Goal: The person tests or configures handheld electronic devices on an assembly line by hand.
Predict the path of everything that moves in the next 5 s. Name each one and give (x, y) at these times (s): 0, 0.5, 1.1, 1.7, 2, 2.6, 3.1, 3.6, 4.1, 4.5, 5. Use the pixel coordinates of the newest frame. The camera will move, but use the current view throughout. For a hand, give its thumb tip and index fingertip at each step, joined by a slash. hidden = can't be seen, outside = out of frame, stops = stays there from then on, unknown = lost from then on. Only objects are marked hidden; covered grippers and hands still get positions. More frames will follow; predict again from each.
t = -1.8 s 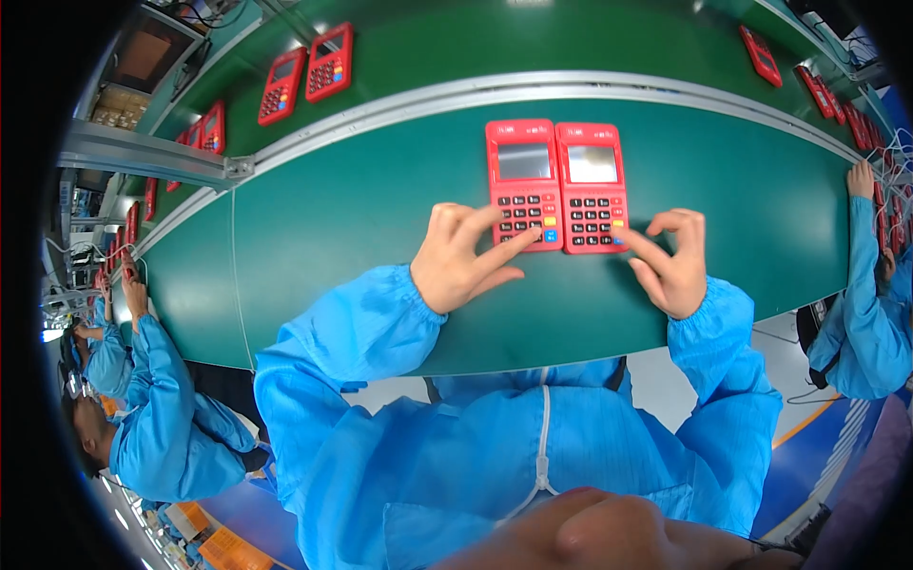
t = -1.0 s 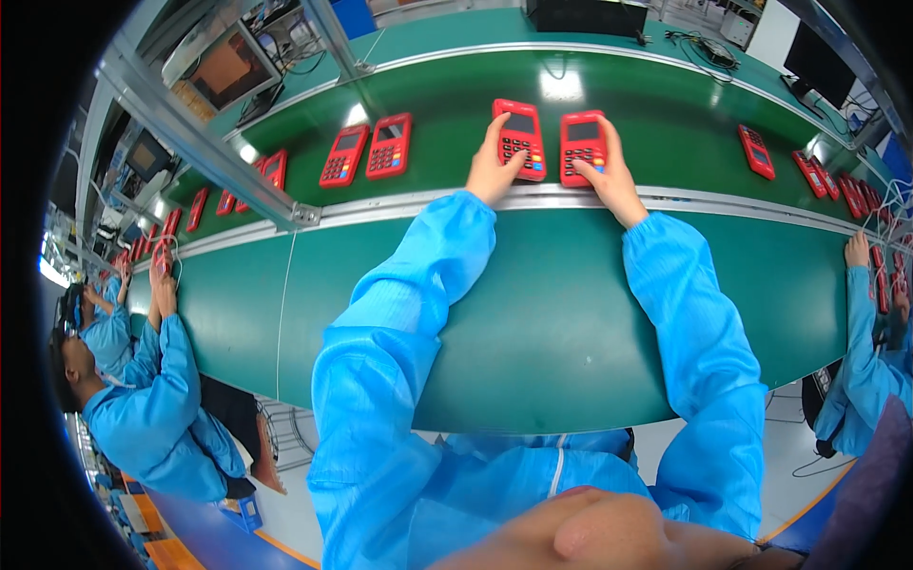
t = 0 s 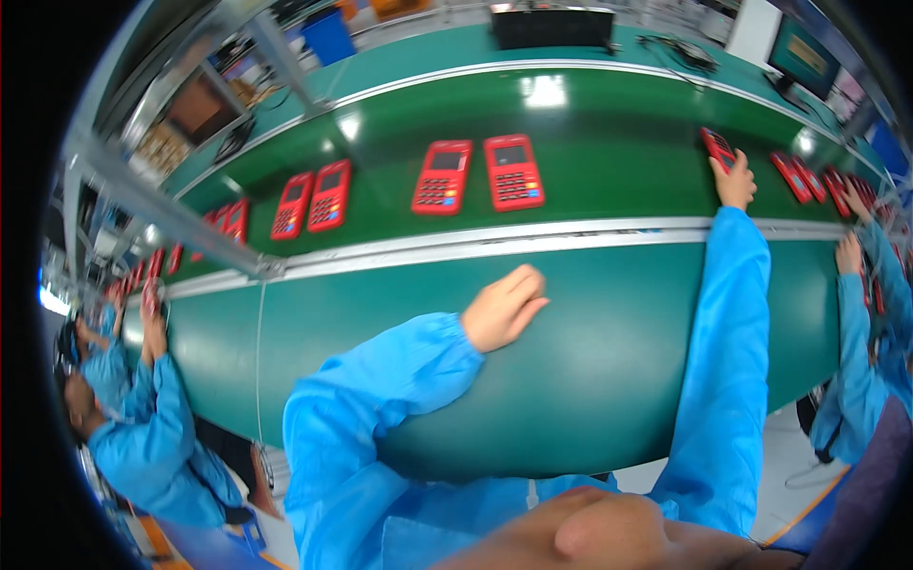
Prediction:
red payment terminal: (720, 151) (576, 309) (577, 281) (579, 260) (589, 257) (594, 248) (602, 246) (609, 245) (610, 238) (611, 244) (620, 233)
left hand: (540, 306)/(534, 298) (505, 360)/(565, 324) (563, 351)/(573, 276) (579, 324)/(563, 255) (587, 323)/(573, 259) (592, 316)/(582, 255) (600, 314)/(587, 252) (606, 310)/(592, 250) (607, 302)/(593, 246) (611, 304)/(598, 250) (611, 295)/(602, 244)
right hand: (707, 158)/(733, 151) (618, 330)/(578, 249) (612, 288)/(596, 208) (583, 311)/(593, 234) (579, 284)/(593, 227) (600, 289)/(598, 224) (610, 261)/(602, 223) (601, 283)/(610, 224) (618, 284)/(611, 219) (617, 291)/(612, 223) (623, 266)/(616, 214)

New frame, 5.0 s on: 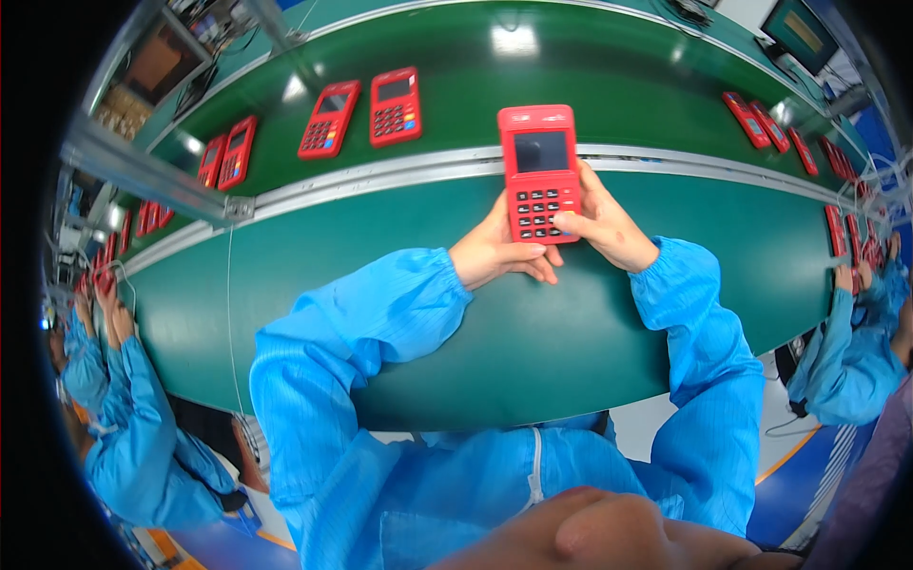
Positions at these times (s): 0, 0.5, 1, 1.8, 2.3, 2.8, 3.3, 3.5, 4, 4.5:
red payment terminal: (541, 175) (485, 79) stops
red payment terminal: (745, 120) (745, 120) (745, 120) (735, 114) (615, 250) (616, 257) (624, 261) (634, 254) (622, 271) (638, 277)
red payment terminal: (769, 127) (769, 127) (769, 127) (769, 127) (769, 127) (762, 117) (757, 123) (753, 122) (699, 299) (685, 276)
left hand: (540, 249)/(536, 185) (475, 106)/(478, 100) (489, 168)/(475, 157) (541, 239)/(536, 239) (584, 313)/(603, 244) (583, 305)/(606, 245) (591, 305)/(612, 246) (599, 296)/(616, 237) (598, 335)/(608, 252) (600, 339)/(619, 257)
right hand: (551, 215)/(552, 151) (575, 184)/(561, 174) (660, 134)/(669, 116) (730, 125)/(754, 120) (639, 266)/(639, 200) (747, 124)/(774, 117) (753, 130)/(777, 120) (747, 134)/(774, 118) (711, 310)/(703, 241) (669, 354)/(702, 261)

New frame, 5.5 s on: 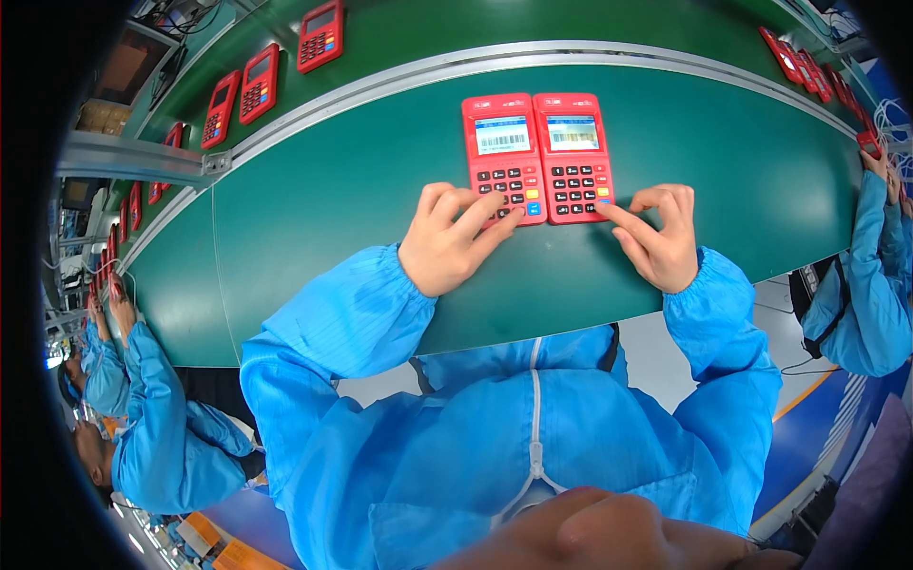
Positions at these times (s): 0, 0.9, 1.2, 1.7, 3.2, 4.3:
red payment terminal: (504, 160) (504, 160) (504, 160) (504, 160) (504, 160) (413, 36)
red payment terminal: (573, 158) (573, 158) (573, 158) (573, 158) (573, 158) (519, 32)
left hand: (495, 235)/(514, 212) (486, 239)/(483, 180) (502, 241)/(515, 200) (503, 242)/(515, 196) (491, 238)/(511, 213) (434, 51)/(399, 9)
right hand: (616, 232)/(607, 208) (584, 204)/(567, 175) (622, 216)/(607, 192) (621, 216)/(606, 187) (616, 232)/(601, 211) (514, 49)/outside

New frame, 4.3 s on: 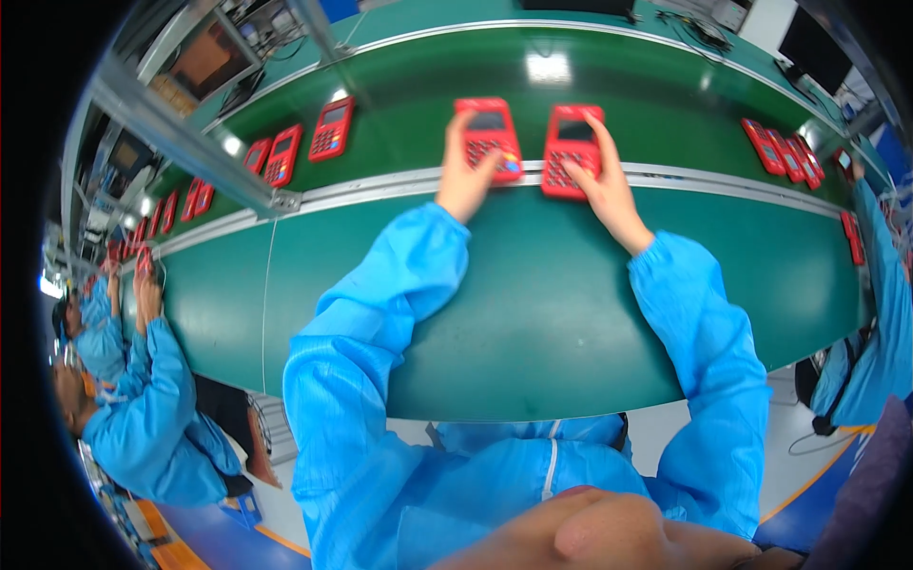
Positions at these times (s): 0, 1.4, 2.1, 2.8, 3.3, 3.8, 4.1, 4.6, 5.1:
red payment terminal: (488, 140) (451, 112) stops
red payment terminal: (572, 151) (529, 112) stops
red payment terminal: (762, 147) (733, 131) (643, 236) (646, 230) (626, 243) (629, 252) stops
red payment terminal: (785, 155) (785, 155) (780, 156) (745, 154) (668, 266) stops
left hand: (500, 156)/(477, 112) (548, 244)/(570, 226) (566, 289)/(587, 224) (576, 278)/(591, 219) (592, 312)/(598, 236) (596, 309)/(606, 238) (597, 310)/(613, 256) (593, 315)/(618, 292) (583, 314)/(598, 264)
right hand: (567, 165)/(584, 117) (716, 147)/(743, 128) (744, 158)/(768, 148) (731, 171)/(756, 145) (708, 273)/(721, 220) (658, 319)/(681, 246) (661, 313)/(687, 245) (680, 323)/(678, 300) (676, 299)/(669, 274)

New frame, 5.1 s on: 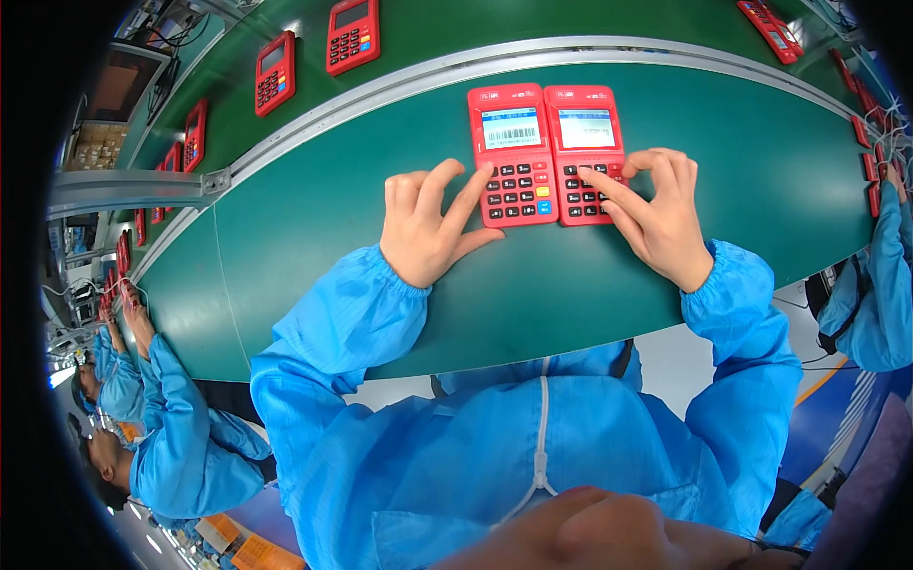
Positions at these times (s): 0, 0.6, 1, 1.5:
left hand: (490, 232)/(489, 174) (510, 239)/(524, 194) (511, 233)/(530, 197) (506, 228)/(522, 168)
right hand: (609, 203)/(591, 173) (638, 211)/(619, 187) (628, 222)/(611, 197) (618, 196)/(608, 169)

